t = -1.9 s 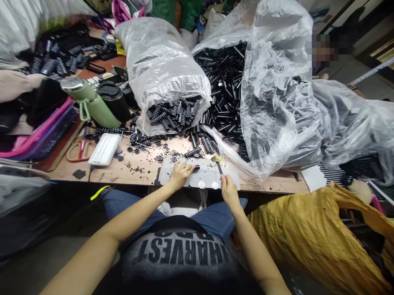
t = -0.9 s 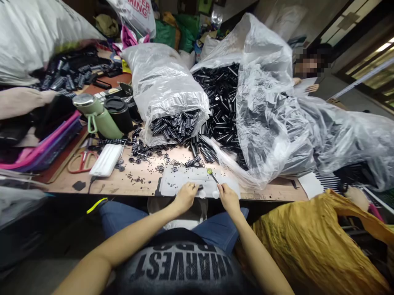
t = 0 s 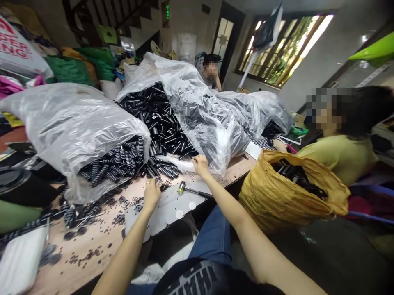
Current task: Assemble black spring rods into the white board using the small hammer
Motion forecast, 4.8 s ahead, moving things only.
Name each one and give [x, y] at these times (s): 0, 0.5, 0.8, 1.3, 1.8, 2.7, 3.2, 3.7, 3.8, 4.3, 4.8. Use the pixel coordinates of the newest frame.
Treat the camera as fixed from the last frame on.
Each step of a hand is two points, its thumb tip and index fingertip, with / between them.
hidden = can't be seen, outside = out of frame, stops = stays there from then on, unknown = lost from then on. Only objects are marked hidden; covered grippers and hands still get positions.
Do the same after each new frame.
small hammer with yellow tip: [197, 193] [197, 193] [197, 193] [197, 193] [197, 193] [199, 193] [190, 189] [175, 203] [171, 200] [161, 205] [159, 212]
black ribbed roller: [152, 180] [157, 193] [160, 195] [150, 206] [150, 209] [163, 203] [160, 199] [161, 202] [157, 205] [157, 207] [153, 210]
smooth black tube: hidden [166, 184] [168, 197] [165, 198] [154, 204] hidden hidden hidden hidden hidden hidden
left hand: [158, 182]/[158, 179] [168, 188]/[165, 190] [169, 197]/[165, 199] [151, 192]/[156, 191] [149, 190]/[155, 192] [158, 208]/[164, 199] [158, 206]/[163, 198] [163, 208]/[164, 196] [172, 209]/[165, 196] [177, 213]/[166, 198] [162, 213]/[163, 201]
right hand: [192, 160]/[191, 161] [166, 188]/[167, 180] [166, 215]/[163, 182] [162, 218]/[161, 181] [153, 226]/[149, 190] [177, 205]/[178, 188] [193, 190]/[198, 189] [180, 200]/[184, 206] [176, 201]/[179, 206] [168, 205]/[172, 212] [165, 212]/[168, 217]

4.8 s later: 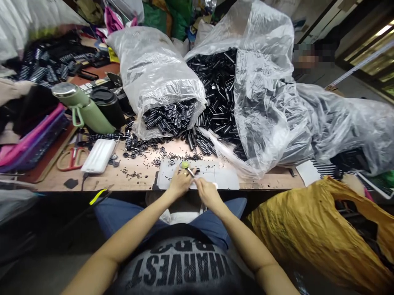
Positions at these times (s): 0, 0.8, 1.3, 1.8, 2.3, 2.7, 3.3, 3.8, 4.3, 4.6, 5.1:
small hammer with yellow tip: [195, 177] [222, 174] [223, 178] stops
black ribbed roller: [183, 172] [202, 163] hidden hidden hidden hidden hidden hidden hidden hidden hidden
smooth black tube: hidden hidden hidden hidden [187, 160] [178, 155] [189, 150] [187, 151] [202, 168] [202, 174] [191, 169]
black ribbed roller: hidden hidden hidden hidden hidden hidden hidden hidden hidden [154, 132] [181, 165]
left hand: [190, 179]/[194, 170] [205, 163]/[206, 161] [181, 209]/[185, 209] [189, 197]/[190, 191] [190, 157]/[185, 163] [182, 154]/[180, 152] [161, 124]/[158, 119] [191, 144]/[191, 143] [152, 125]/[155, 124] [160, 128]/[160, 128] [184, 151]/[188, 152]
right hand: [196, 180]/[195, 185] [223, 177]/[221, 184] [216, 174]/[220, 174] [193, 145]/[193, 145] [186, 164]/[188, 167] [175, 168]/[182, 146] [186, 162]/[192, 141] [181, 162]/[188, 139] [194, 177]/[206, 156] [196, 184]/[205, 162] [187, 183]/[194, 151]

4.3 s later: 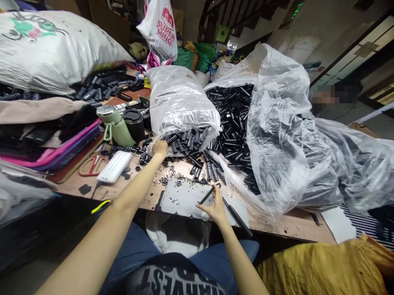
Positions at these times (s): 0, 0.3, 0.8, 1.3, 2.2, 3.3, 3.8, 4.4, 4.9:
small hammer with yellow tip: [233, 212] [233, 212] [233, 212] [233, 212] [217, 209] [235, 218] stops
smooth black tube: [207, 196] [206, 203] [196, 199] [195, 197] hidden hidden hidden hidden hidden
black ribbed roller: hidden [167, 153] [186, 191] [191, 199] [198, 198] hidden hidden hidden hidden
left hand: [166, 144]/[168, 144] [173, 151]/[172, 150] [191, 177]/[195, 178] [197, 183]/[200, 188] [196, 203]/[203, 194] [180, 240]/[186, 241] [176, 244]/[183, 242] [200, 173]/[200, 175] [206, 197]/[210, 193]
right hand: [197, 205]/[213, 183] [198, 214]/[211, 189] [189, 213]/[201, 180] [187, 212]/[197, 183] [217, 212]/[216, 218] unknown

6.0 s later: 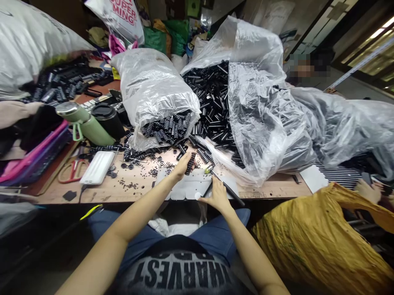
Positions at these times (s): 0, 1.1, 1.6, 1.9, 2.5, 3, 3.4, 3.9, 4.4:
small hammer with yellow tip: [226, 187] [226, 187] [226, 187] [226, 187] [226, 187] [208, 196] [193, 201] [207, 189] [219, 187]
smooth black tube: [208, 189] [194, 184] [195, 187] [193, 190] hidden hidden hidden hidden hidden
black ribbed roller: [190, 163] [189, 185] [192, 187] [190, 190] [194, 185] [190, 182] [181, 184] [190, 185] hidden
left hand: [193, 154]/[196, 153] [195, 169]/[196, 173] [197, 172]/[198, 178] [196, 176]/[198, 180] [191, 188]/[196, 181] [185, 188]/[193, 181] [199, 196]/[198, 181] [189, 191]/[195, 184] [185, 160]/[186, 160]
right hand: [200, 199]/[211, 174] [185, 203]/[197, 166] [187, 208]/[199, 171] [186, 209]/[197, 173] [191, 193]/[199, 175] [211, 197]/[211, 201] [199, 201]/[196, 202] [211, 191]/[212, 196] [218, 186]/[221, 185]

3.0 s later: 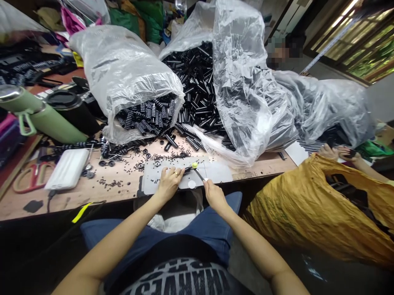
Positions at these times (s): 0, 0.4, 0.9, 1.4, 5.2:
small hammer with yellow tip: [203, 179] [188, 182] [202, 172] [213, 170] [220, 176]
black ribbed roller: [183, 170] [173, 175] [183, 174] hidden hidden
left hand: [178, 178]/[186, 170] [194, 184]/[191, 169] [182, 180]/[188, 172] [174, 149]/[176, 149] unknown
right hand: [206, 182]/[207, 187] [193, 185]/[190, 188] [205, 176]/[207, 181] [212, 171]/[215, 170] [183, 194]/[189, 165]

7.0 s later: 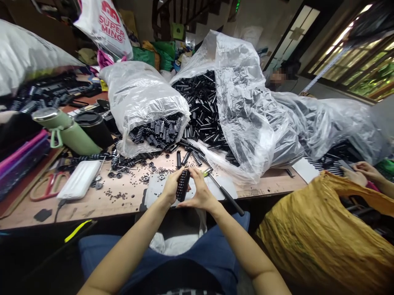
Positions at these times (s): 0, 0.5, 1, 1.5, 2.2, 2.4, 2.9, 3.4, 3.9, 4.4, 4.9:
small hammer with yellow tip: [224, 193] [224, 193] [224, 193] [205, 191] [213, 186] [218, 188] [227, 194] stops
black ribbed roller: [182, 185] [182, 190] [190, 183] [186, 183] [190, 188] hidden hidden hidden hidden hidden hidden
black ribbed roller: hidden hidden hidden hidden hidden hidden hidden [160, 180] [179, 177] [178, 183] [173, 175]
smooth black tube: [179, 159] [179, 159] [179, 159] [179, 159] [179, 159] [179, 159] [179, 159] [183, 156] [185, 181] [189, 189] [190, 188]
left hand: [184, 167]/[189, 171] [189, 168]/[190, 177] [187, 189]/[192, 181] [183, 190]/[189, 182] [185, 193]/[193, 185] [185, 224]/[197, 216] [180, 198]/[189, 186] [166, 181]/[166, 171] [189, 179]/[182, 182] [179, 186]/[178, 178] [177, 176]/[176, 174]
right hand: [179, 207]/[189, 166] [179, 204]/[188, 169] [194, 193]/[200, 177] [206, 194]/[207, 199] [212, 187]/[214, 191] [212, 178]/[215, 178] [185, 181]/[190, 183] [177, 167]/[178, 166] [179, 194]/[183, 162] [182, 200]/[193, 174] [184, 202]/[194, 174]

